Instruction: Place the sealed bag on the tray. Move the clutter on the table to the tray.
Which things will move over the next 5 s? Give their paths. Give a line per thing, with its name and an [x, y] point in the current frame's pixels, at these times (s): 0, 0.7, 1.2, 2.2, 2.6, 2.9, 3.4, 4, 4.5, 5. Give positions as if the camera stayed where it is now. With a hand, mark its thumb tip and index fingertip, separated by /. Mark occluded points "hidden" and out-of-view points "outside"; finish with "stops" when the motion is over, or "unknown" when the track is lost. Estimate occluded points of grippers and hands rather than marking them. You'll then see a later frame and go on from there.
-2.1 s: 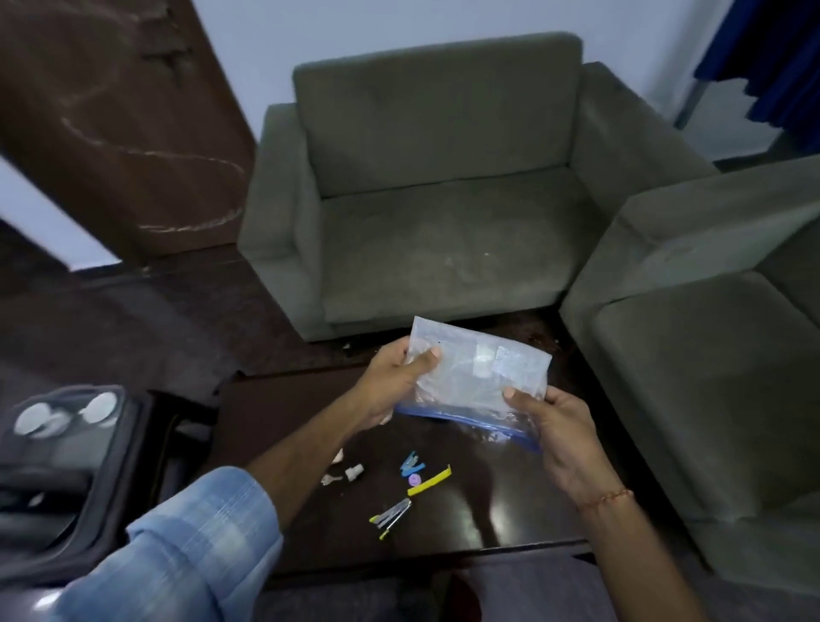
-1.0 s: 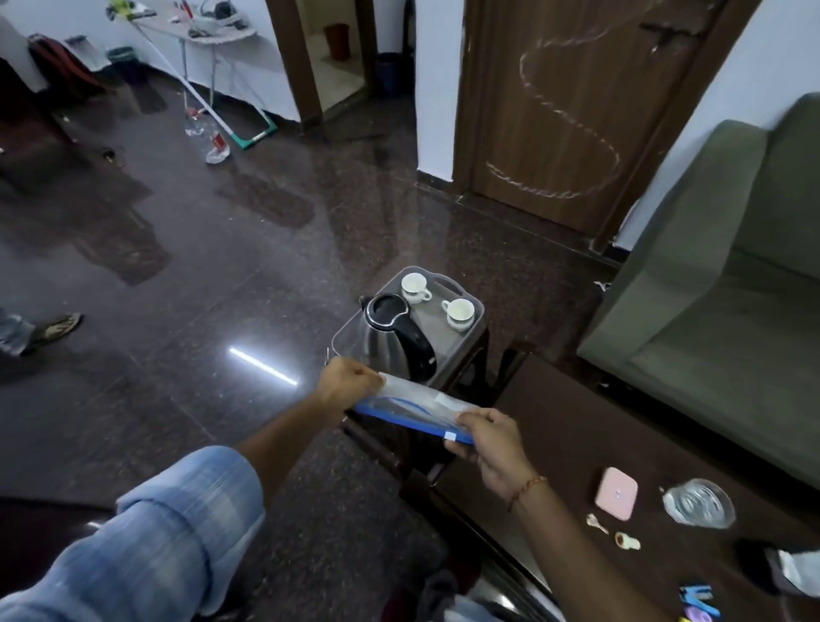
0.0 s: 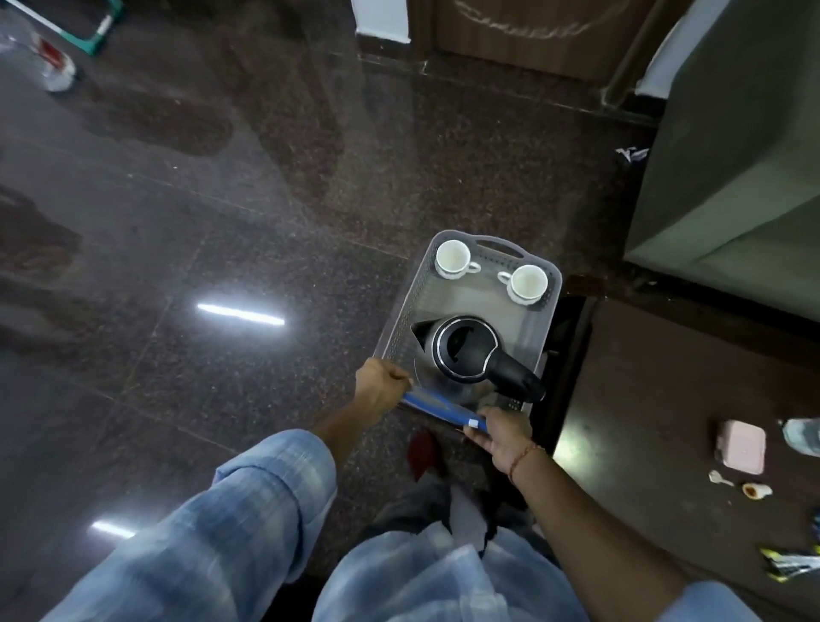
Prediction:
clear zip bag with blue seal: [442, 400] [456, 413] [433, 416] [443, 422] stops
small pink case: [742, 446] [742, 446] [742, 446] [742, 446] [742, 446] [742, 446] [746, 446] [750, 443] [774, 385] [600, 326]
small bottle with white cap: [756, 490] [756, 490] [756, 490] [756, 490] [756, 490] [756, 490] [758, 490] [773, 495] outside [777, 377]
left hand: [407, 385]/[408, 381] [431, 381]/[417, 382] [541, 442]/[522, 450] outside [819, 504]/[818, 494] [812, 491]/[790, 467] [786, 489]/[760, 416] [776, 486]/[759, 420] [807, 445]/[785, 357] [677, 381]/[582, 324]
right hand: [477, 414]/[477, 411] [525, 425]/[521, 426] [670, 505]/[666, 504] outside outside outside [785, 505]/[771, 473] [801, 506]/[792, 493] outside [798, 397]/[793, 380]

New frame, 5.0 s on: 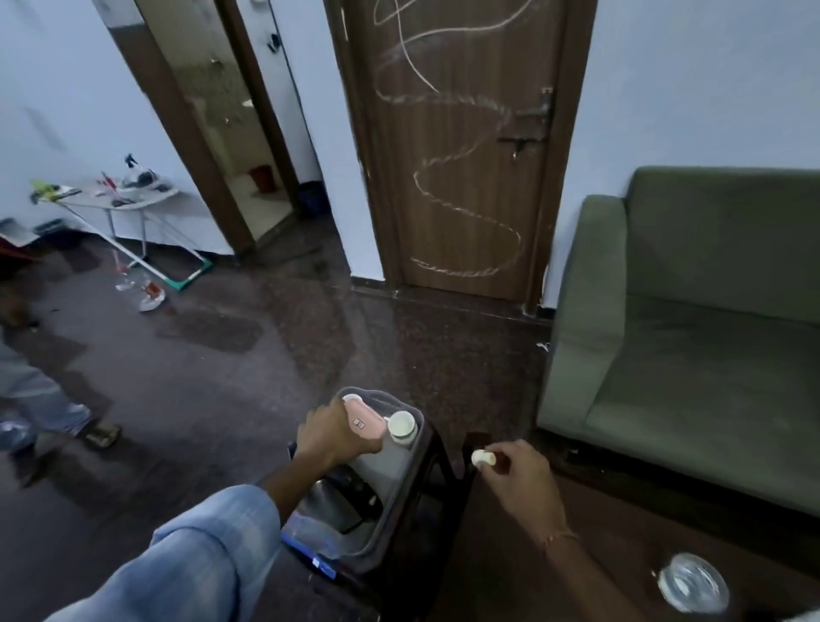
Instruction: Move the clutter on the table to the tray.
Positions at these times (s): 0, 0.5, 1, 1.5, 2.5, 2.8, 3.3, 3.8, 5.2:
small pink case: [363, 418] [321, 410] [348, 427] [353, 432] [346, 437] stops
small bottle with white cap: [483, 458] [375, 426] [365, 426] [369, 444] stops
yellow and silver stapler: outside outside outside outside outside outside outside outside [523, 517]
long yellow plastic tool: outside outside outside outside outside outside outside outside [652, 584]
left hand: [387, 445]/[352, 418] [331, 419]/[307, 410] [354, 433]/[338, 422] [354, 440]/[340, 427] [446, 449]/[420, 430] [570, 573]/[533, 532] outside/[588, 616] outside [504, 519]/[509, 504]
right hand: [478, 464]/[482, 456] [367, 423]/[374, 424] [358, 417]/[365, 419] [369, 434]/[372, 437] [511, 528]/[530, 522] outside outside outside [640, 565]/[640, 568]

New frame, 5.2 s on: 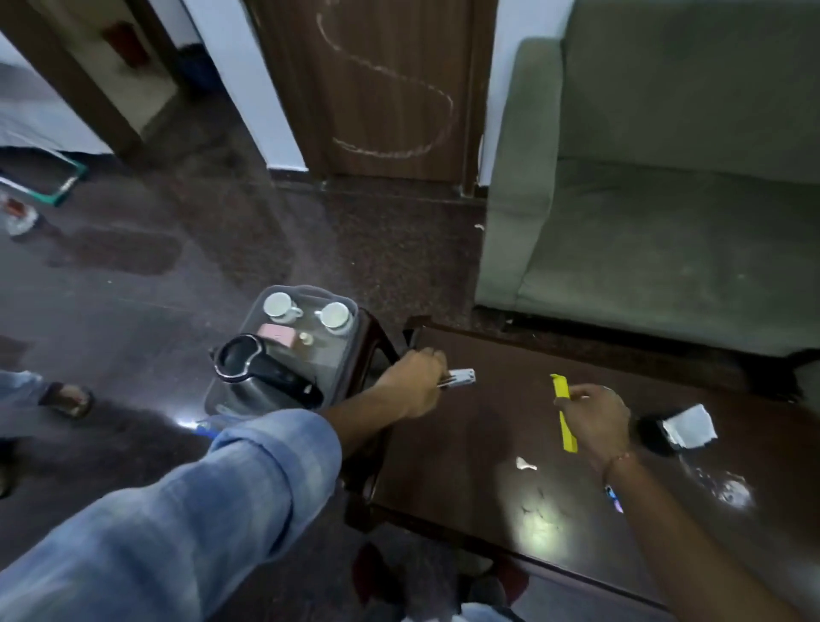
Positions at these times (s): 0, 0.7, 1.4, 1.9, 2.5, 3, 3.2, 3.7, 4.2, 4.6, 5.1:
yellow and silver stapler: [454, 378] [230, 300] [272, 329] [285, 333] [282, 327] [275, 328] stops
long yellow plastic tool: [565, 413] [300, 306] [303, 335] [317, 355] [308, 348] [322, 356] stops
left hand: [436, 383]/[441, 369] [200, 304]/[220, 294] [245, 327]/[259, 319] [261, 334]/[271, 328] [259, 328]/[269, 321] [280, 306]/[294, 295] [321, 323]/[331, 308] [442, 403]/[463, 388] [573, 470]/[588, 452] [636, 505]/[641, 489] [620, 494]/[622, 483]
right hand: [556, 400]/[556, 402] [299, 315]/[302, 310] [301, 336]/[297, 337] [312, 350]/[316, 351] [309, 341]/[314, 338] [335, 325]/[336, 321] [367, 337]/[369, 327] [475, 416]/[485, 404] [629, 510]/[631, 503] [685, 543]/[699, 534] [636, 504]/[636, 510]

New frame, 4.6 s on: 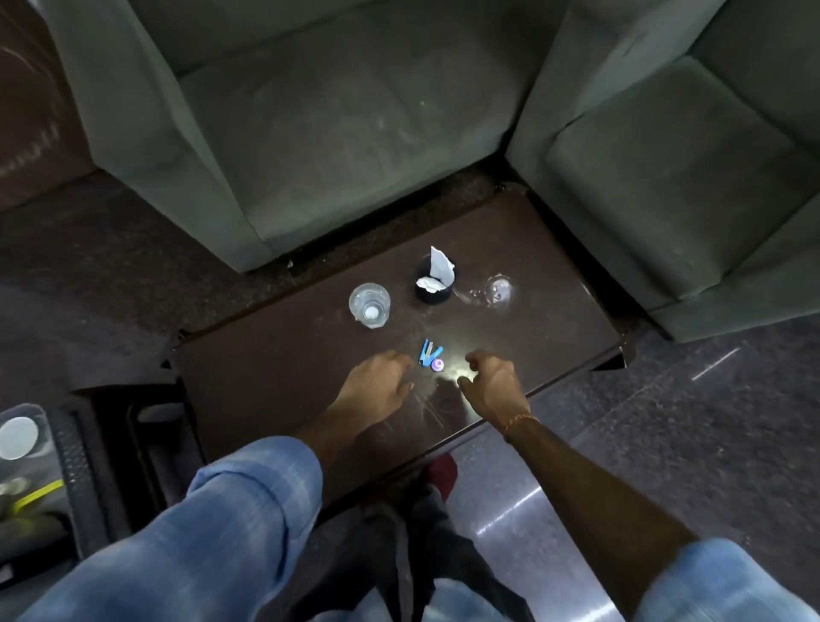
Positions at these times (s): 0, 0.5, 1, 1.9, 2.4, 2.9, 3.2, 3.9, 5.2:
small blue stapler: [429, 353] [429, 353] [432, 353] [400, 351] [201, 400] outside outside outside outside
small purple spool: [437, 364] [437, 364] [437, 366] [431, 362] [287, 384] outside outside outside [41, 474]
left hand: [410, 382]/[411, 363] [421, 364]/[419, 352] [425, 360]/[423, 342] [389, 358]/[389, 343] [171, 431]/[171, 417] outside outside outside outside
right hand: [458, 380]/[468, 360] [435, 361]/[441, 363] [435, 365]/[439, 360] [429, 365]/[431, 366] [283, 398]/[280, 383] outside outside outside outside

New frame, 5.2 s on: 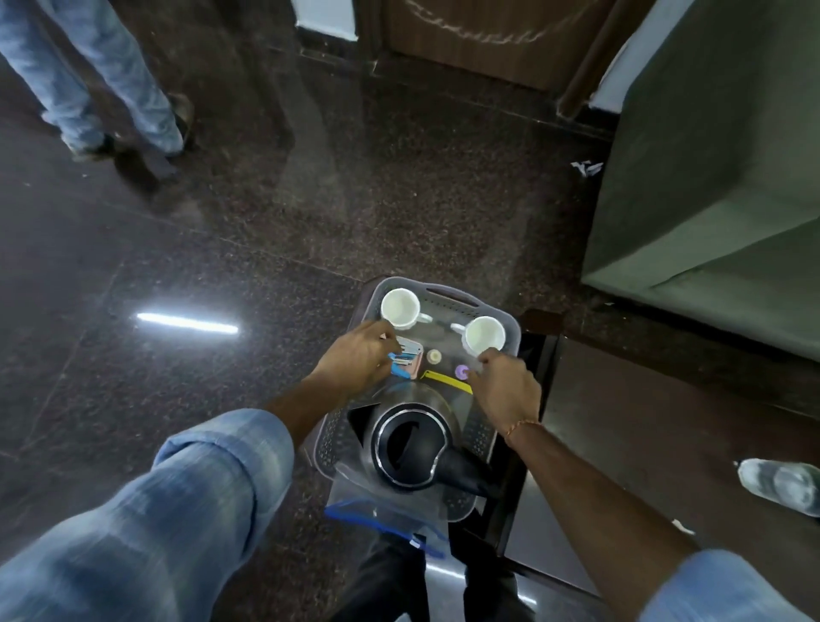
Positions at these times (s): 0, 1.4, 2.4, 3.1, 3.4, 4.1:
small silver key: [683, 527] [683, 527] hidden [637, 457] [477, 380] [395, 356]
left hand: [389, 362]/[394, 349] [726, 564]/[727, 549] [650, 550]/[650, 531] [568, 452]/[573, 420] [401, 383]/[408, 351] [344, 422]/[365, 386]
right hand: [465, 368]/[479, 363] [761, 598]/[752, 583] [679, 534]/[685, 515] [627, 462]/[644, 459] [480, 388]/[474, 380] [392, 362]/[393, 356]

